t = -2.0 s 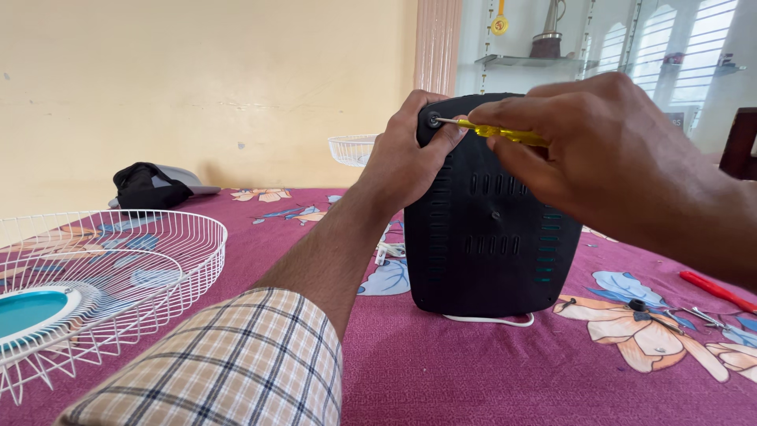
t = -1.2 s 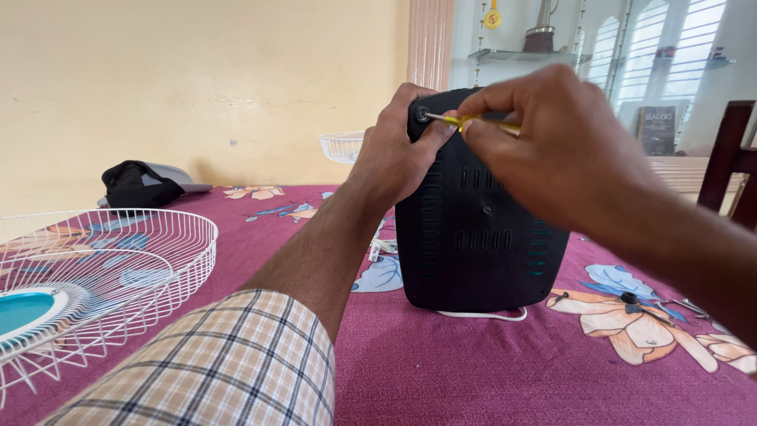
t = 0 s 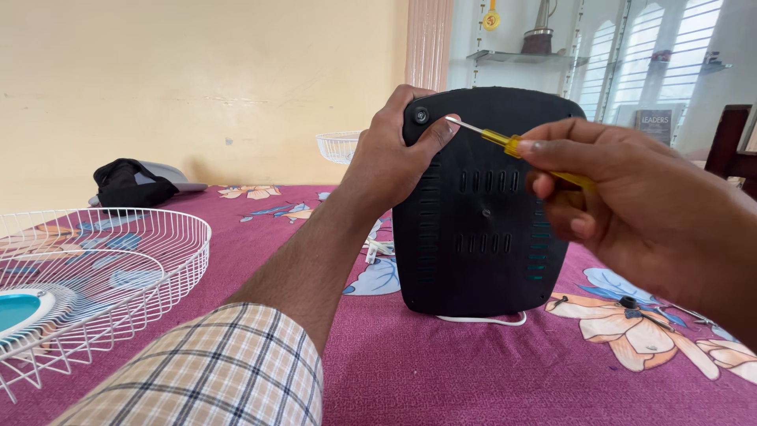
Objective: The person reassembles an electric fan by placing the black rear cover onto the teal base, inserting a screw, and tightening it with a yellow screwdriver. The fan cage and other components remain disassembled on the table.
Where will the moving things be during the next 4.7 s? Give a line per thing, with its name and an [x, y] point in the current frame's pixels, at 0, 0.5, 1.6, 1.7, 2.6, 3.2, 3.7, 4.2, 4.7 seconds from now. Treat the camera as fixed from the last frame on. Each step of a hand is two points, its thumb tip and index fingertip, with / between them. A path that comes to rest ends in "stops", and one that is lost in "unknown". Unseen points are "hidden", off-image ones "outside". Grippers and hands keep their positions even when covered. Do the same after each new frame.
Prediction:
yellow screwdriver: [516, 147] [529, 103] [495, 112] [494, 107] [474, 144] [528, 151] [570, 68] [541, 96] [504, 97]
right hand: [534, 144]/[529, 157] [523, 106]/[525, 88] [490, 122]/[486, 97] [492, 116]/[492, 95] [487, 129]/[485, 141] [549, 134]/[547, 158] [584, 76]/[582, 66] [540, 103]/[537, 88] [502, 109]/[507, 88]

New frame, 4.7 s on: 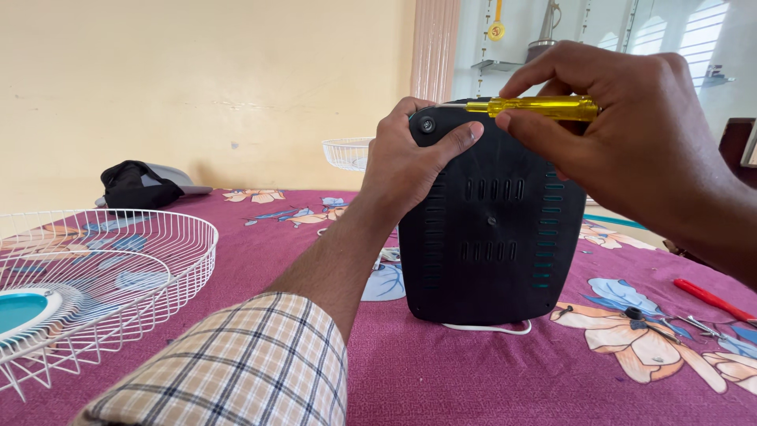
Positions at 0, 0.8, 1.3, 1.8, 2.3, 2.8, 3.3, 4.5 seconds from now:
yellow screwdriver: [516, 108] [503, 130] [494, 123] [485, 126] [492, 145] [536, 123] [504, 132] [491, 123]
left hand: [478, 133]/[444, 120] [474, 138]/[443, 119] [475, 134]/[442, 119] [477, 140]/[441, 128] [477, 138]/[443, 128] [471, 114]/[445, 130] [472, 122]/[443, 129] [471, 124]/[444, 129]
right hand: [513, 120]/[518, 99] [502, 143]/[496, 118] [492, 133]/[491, 112] [476, 121]/[486, 124] [515, 130]/[506, 166] [553, 128]/[548, 126] [503, 143]/[494, 118] [483, 121]/[498, 117]

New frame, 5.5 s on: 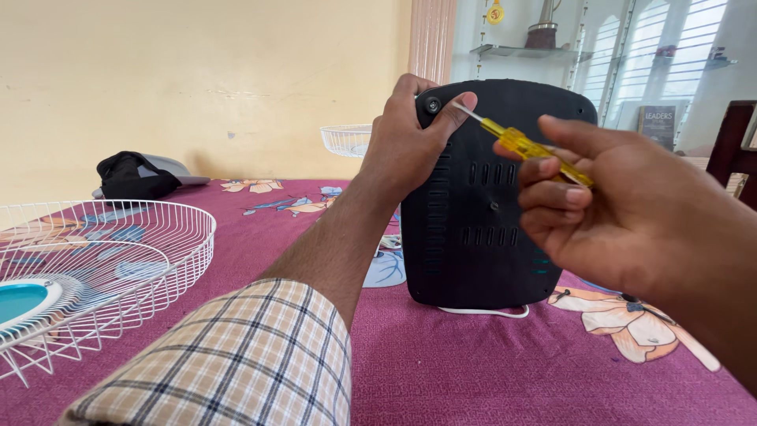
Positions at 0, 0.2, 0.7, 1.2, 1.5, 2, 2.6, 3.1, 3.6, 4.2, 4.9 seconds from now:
yellow screwdriver: [520, 143] [555, 138] [521, 114] [501, 112] [501, 113] [487, 93] [496, 116] [522, 118] [514, 106] [508, 102] [489, 93]
left hand: [474, 99]/[439, 104] [467, 99]/[430, 87] [462, 97]/[441, 107] [461, 102]/[442, 105] [463, 101]/[441, 106] [464, 107]/[442, 109] [466, 104]/[439, 111] [471, 100]/[442, 109] [470, 103]/[444, 106] [467, 105]/[441, 112] [469, 106]/[439, 110]
right hand: [559, 132]/[551, 157] [571, 128]/[554, 143] [520, 126]/[511, 99] [506, 121]/[498, 97] [504, 121]/[496, 96] [484, 107]/[496, 82] [530, 99]/[523, 130] [545, 101]/[529, 126] [523, 118]/[502, 89] [523, 111]/[498, 88] [488, 98]/[494, 82]

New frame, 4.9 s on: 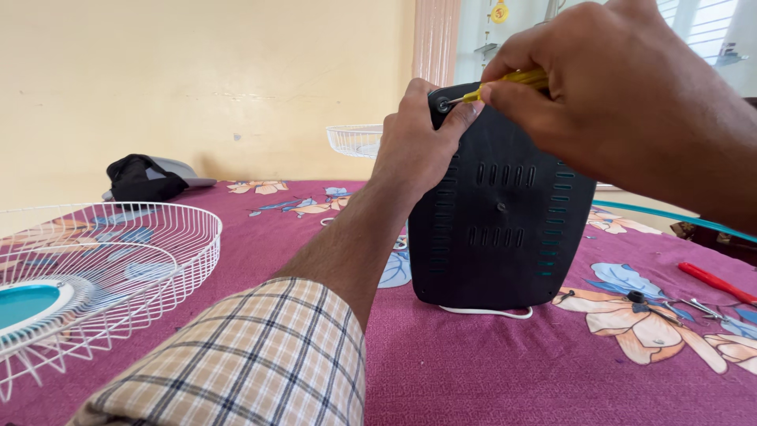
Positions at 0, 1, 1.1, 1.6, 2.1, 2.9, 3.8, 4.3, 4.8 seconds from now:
yellow screwdriver: [499, 86] [552, 128] [555, 123] [541, 102] [538, 80] [520, 102] [520, 96] [517, 66] [504, 89]
left hand: [479, 101]/[447, 106] [477, 108]/[445, 100] [473, 112]/[442, 99] [463, 100]/[448, 100] [470, 108]/[449, 99] [474, 114]/[447, 105] stops
right hand: [498, 92]/[505, 75] [572, 132]/[560, 133] [566, 131]/[557, 117] [531, 115]/[532, 92] [534, 99]/[533, 67] [521, 114]/[505, 90] [518, 101]/[516, 92] [509, 72]/[516, 71] [498, 92]/[509, 81]

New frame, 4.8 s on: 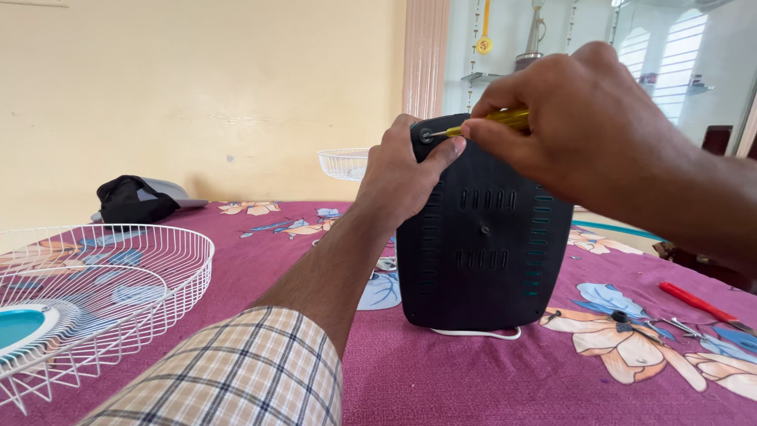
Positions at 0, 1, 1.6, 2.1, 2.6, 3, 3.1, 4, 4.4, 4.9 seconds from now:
yellow screwdriver: [485, 124] [489, 167] [506, 140] [499, 144] [491, 140] [477, 141] [470, 145] [471, 152] [520, 154] [505, 145]
left hand: [461, 142]/[433, 143] [462, 145]/[429, 140] [473, 149]/[443, 125] [475, 153]/[459, 144] [470, 149]/[455, 138] [467, 154]/[445, 143] [466, 157]/[443, 140] [464, 154]/[440, 143] [463, 150]/[444, 144] [467, 152]/[447, 142]
right hand: [480, 127]/[490, 117] [502, 146]/[480, 173] [510, 153]/[502, 123] [504, 156]/[498, 128] [487, 150]/[488, 123] [479, 148]/[467, 125] [473, 154]/[464, 134] [493, 137]/[459, 159] [536, 137]/[537, 153] [500, 155]/[493, 132]

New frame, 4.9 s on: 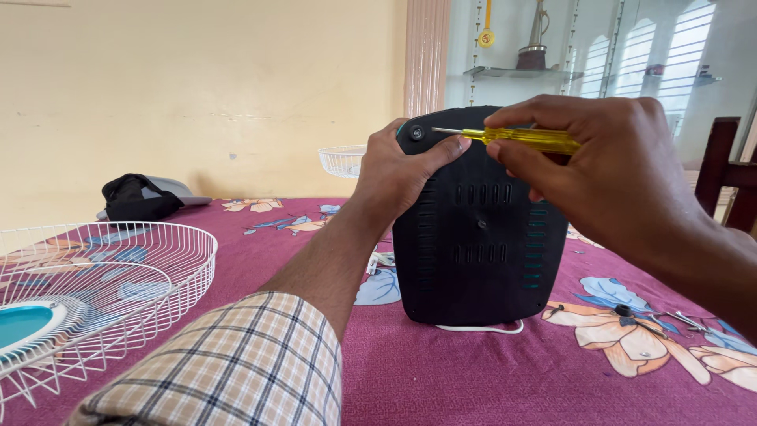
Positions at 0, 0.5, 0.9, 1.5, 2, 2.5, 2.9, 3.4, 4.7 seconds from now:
yellow screwdriver: [504, 137] [493, 136] [491, 131] [481, 123] [468, 139] [493, 142] [527, 128] [521, 146] [478, 133]
right hand: [499, 147]/[492, 124] [490, 143]/[482, 123] [487, 129]/[486, 127] [490, 124]/[484, 116] [476, 132]/[486, 158] [507, 128]/[482, 131] [541, 138]/[521, 116] [519, 157]/[517, 141] [479, 144]/[474, 124]

